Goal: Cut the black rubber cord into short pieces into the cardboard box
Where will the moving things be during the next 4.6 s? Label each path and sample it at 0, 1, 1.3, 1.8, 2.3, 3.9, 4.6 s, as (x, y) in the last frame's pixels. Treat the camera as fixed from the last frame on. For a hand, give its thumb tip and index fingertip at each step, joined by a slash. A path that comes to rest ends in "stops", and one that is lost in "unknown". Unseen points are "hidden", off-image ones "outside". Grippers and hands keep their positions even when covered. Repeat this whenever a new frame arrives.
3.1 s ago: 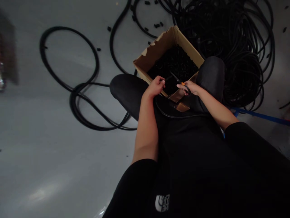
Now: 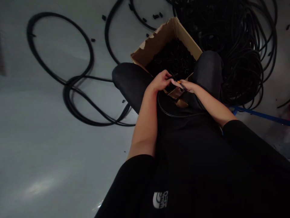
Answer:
black and orange scissors: (179, 83) (179, 82) (184, 75) (187, 71) (180, 80) stops
left hand: (175, 81)/(169, 78) (172, 80)/(168, 76) (175, 84)/(172, 79) (175, 75)/(168, 76) (175, 75)/(167, 76) (173, 81)/(170, 79) (170, 78)/(167, 78)
right hand: (167, 83)/(176, 88) (174, 85)/(180, 86) (171, 78)/(177, 81) (178, 75)/(181, 75) (175, 87)/(178, 84) (172, 87)/(181, 88) (172, 86)/(181, 84)

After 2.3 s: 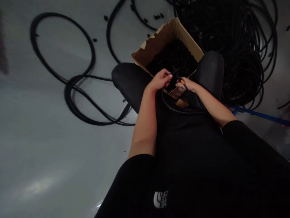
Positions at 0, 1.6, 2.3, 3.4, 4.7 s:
left hand: (175, 75)/(168, 76) (174, 81)/(171, 79) (170, 78)/(168, 78) (175, 82)/(171, 78) (172, 80)/(168, 77)
right hand: (176, 86)/(179, 84) (172, 87)/(181, 88) (172, 86)/(182, 84) (169, 86)/(177, 87) (176, 86)/(182, 87)

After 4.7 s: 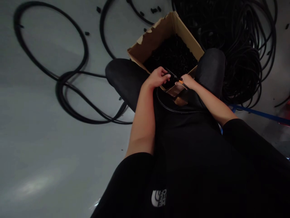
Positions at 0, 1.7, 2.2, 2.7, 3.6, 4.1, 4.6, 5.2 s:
left hand: (171, 78)/(166, 74) (175, 77)/(168, 74) (173, 73)/(166, 73) (173, 72)/(165, 73) (175, 79)/(167, 74) (174, 80)/(169, 73) (176, 76)/(168, 72) (174, 74)/(166, 71)
right hand: (175, 84)/(180, 84) (173, 85)/(178, 84) (169, 77)/(181, 82) (170, 83)/(180, 82) (173, 88)/(175, 87) (172, 89)/(176, 88) (170, 82)/(178, 85) (169, 83)/(179, 84)

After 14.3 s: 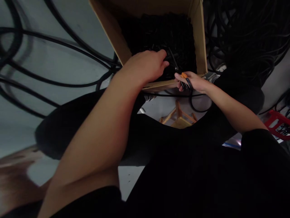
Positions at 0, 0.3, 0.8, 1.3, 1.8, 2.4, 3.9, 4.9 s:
long black rubber cord: (166, 59) (168, 58) (168, 59) (169, 61) (170, 64) (168, 63) (174, 68) (172, 67)
left hand: (165, 62)/(162, 63) (168, 64)/(166, 64) (166, 62)/(164, 64) (170, 65)/(172, 59) (169, 67)/(170, 62) (168, 67)/(168, 61) (173, 70)/(172, 73) (173, 71)/(172, 74)
right hand: (167, 74)/(176, 82) (170, 73)/(182, 83) (171, 72)/(181, 74) (171, 71)/(179, 74) (171, 70)/(180, 76) (167, 78)/(178, 80) (172, 80)/(178, 79) (170, 79)/(177, 82)

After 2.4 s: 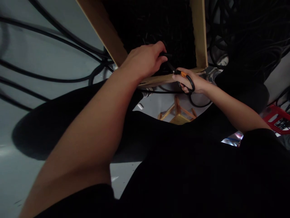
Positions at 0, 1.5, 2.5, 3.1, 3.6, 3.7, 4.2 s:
black and orange scissors: (180, 73) (181, 71) (182, 74) (182, 74) (187, 65) (185, 68) (185, 66)
long black rubber cord: (164, 55) (171, 60) (169, 60) (167, 62) (166, 50) (167, 50) (170, 57)
left hand: (165, 59)/(164, 53) (170, 63)/(169, 67) (170, 64)/(169, 67) (168, 68)/(168, 69) (166, 54)/(168, 50) (167, 55)/(169, 51) (169, 61)/(171, 57)
right hand: (164, 72)/(176, 75) (169, 75)/(176, 73) (167, 73)/(175, 76) (173, 78)/(176, 76) (173, 66)/(178, 67) (174, 69)/(177, 68) (171, 65)/(177, 68)

